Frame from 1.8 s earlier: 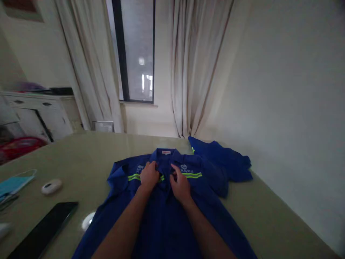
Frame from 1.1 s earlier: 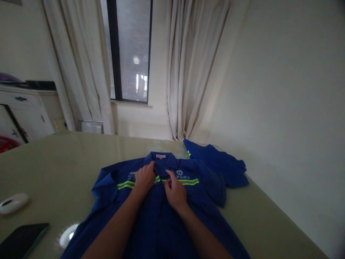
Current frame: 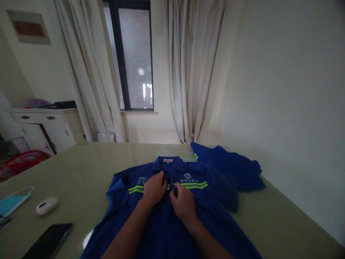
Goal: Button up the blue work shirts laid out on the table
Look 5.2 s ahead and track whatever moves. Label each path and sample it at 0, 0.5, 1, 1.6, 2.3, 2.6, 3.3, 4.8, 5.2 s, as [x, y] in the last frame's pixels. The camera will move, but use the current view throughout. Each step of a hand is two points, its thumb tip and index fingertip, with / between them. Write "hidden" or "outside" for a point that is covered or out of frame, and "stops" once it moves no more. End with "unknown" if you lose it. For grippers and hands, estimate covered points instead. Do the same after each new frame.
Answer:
blue work shirt with reflective stripes: [167, 212] [168, 220] [167, 223] [168, 224] [170, 228] [169, 230] stops
left hand: [164, 180]/[164, 181] [164, 190]/[168, 192] [165, 189]/[168, 192] [166, 190]/[169, 191] [166, 187]/[167, 189] [166, 187]/[168, 189] [166, 189]/[165, 191] [167, 189]/[170, 186] [166, 186]/[167, 189]

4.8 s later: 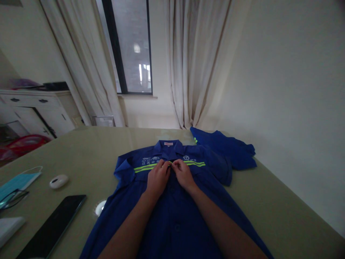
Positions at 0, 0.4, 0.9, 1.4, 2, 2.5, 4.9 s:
left hand: [169, 168]/[172, 166] [168, 166]/[169, 168] [119, 165]/[120, 166] [114, 157]/[111, 153] [187, 185]/[178, 168] [180, 178]/[174, 164] [120, 154]/[122, 160]
right hand: [173, 164]/[172, 166] [173, 164]/[171, 167] [173, 164]/[171, 167] [184, 156]/[183, 153] [221, 166]/[225, 173] [212, 150]/[211, 146] [188, 179]/[192, 167]

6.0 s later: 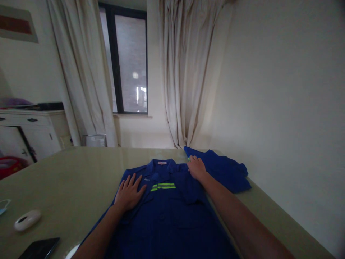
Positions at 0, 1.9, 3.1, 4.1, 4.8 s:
blue work shirt with reflective stripes: [161, 212] [158, 255] [170, 252] [241, 187] [237, 184]
left hand: [145, 186]/[141, 176] outside/[84, 238] unknown
right hand: [190, 168]/[189, 168] [271, 225]/[256, 208] [243, 257]/[235, 226] [227, 139]/[222, 132] [180, 218]/[175, 205]

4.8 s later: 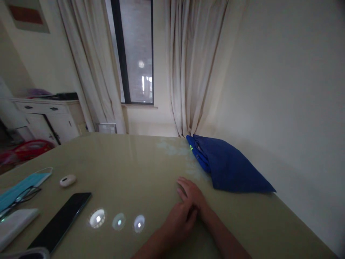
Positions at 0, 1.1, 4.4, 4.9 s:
blue work shirt with reflective stripes: [231, 167] [231, 167] [198, 214] [199, 215]
left hand: [196, 211]/[199, 212] [198, 207]/[189, 226] [149, 243]/[150, 225] unknown
right hand: [179, 190]/[176, 181] [179, 190]/[175, 181] [231, 209]/[223, 190] [199, 209]/[195, 187]

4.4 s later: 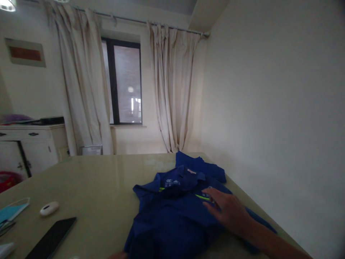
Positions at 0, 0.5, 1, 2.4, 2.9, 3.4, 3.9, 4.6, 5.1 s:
blue work shirt with reflective stripes: [181, 216] [185, 223] [187, 226] [153, 208] [150, 214] [153, 205] [149, 192] stops
right hand: [204, 204]/[200, 191] [184, 216]/[180, 196] [231, 211]/[226, 209] [228, 227]/[222, 230] [169, 256]/[164, 240] [153, 258]/[149, 245] [160, 209]/[153, 204] [161, 222]/[159, 220] [159, 207]/[157, 211]

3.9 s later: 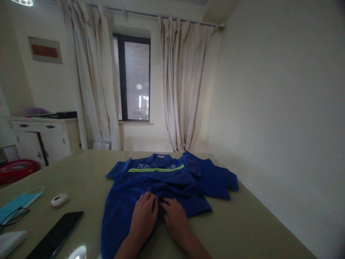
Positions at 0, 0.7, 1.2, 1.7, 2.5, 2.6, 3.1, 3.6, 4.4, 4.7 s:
blue work shirt with reflective stripes: [155, 193] [155, 195] [157, 195] [157, 193] [157, 195] [157, 195] [157, 195] [156, 199] [157, 198] [157, 201]
left hand: [155, 200]/[157, 201] [158, 210]/[159, 217] [160, 206]/[159, 220] [162, 207]/[162, 211] [165, 204]/[165, 211] [166, 204]/[165, 210] [171, 238]/[175, 244] [159, 207]/[159, 203] [163, 205]/[166, 205] [151, 210]/[153, 191]
right hand: [166, 212]/[159, 206] [167, 228]/[164, 225] [165, 211]/[163, 215] [163, 212]/[163, 216] [165, 209]/[167, 215] [165, 209]/[169, 212] [171, 198]/[168, 199] [165, 214]/[163, 213] [165, 213]/[164, 214] [162, 216]/[157, 205]

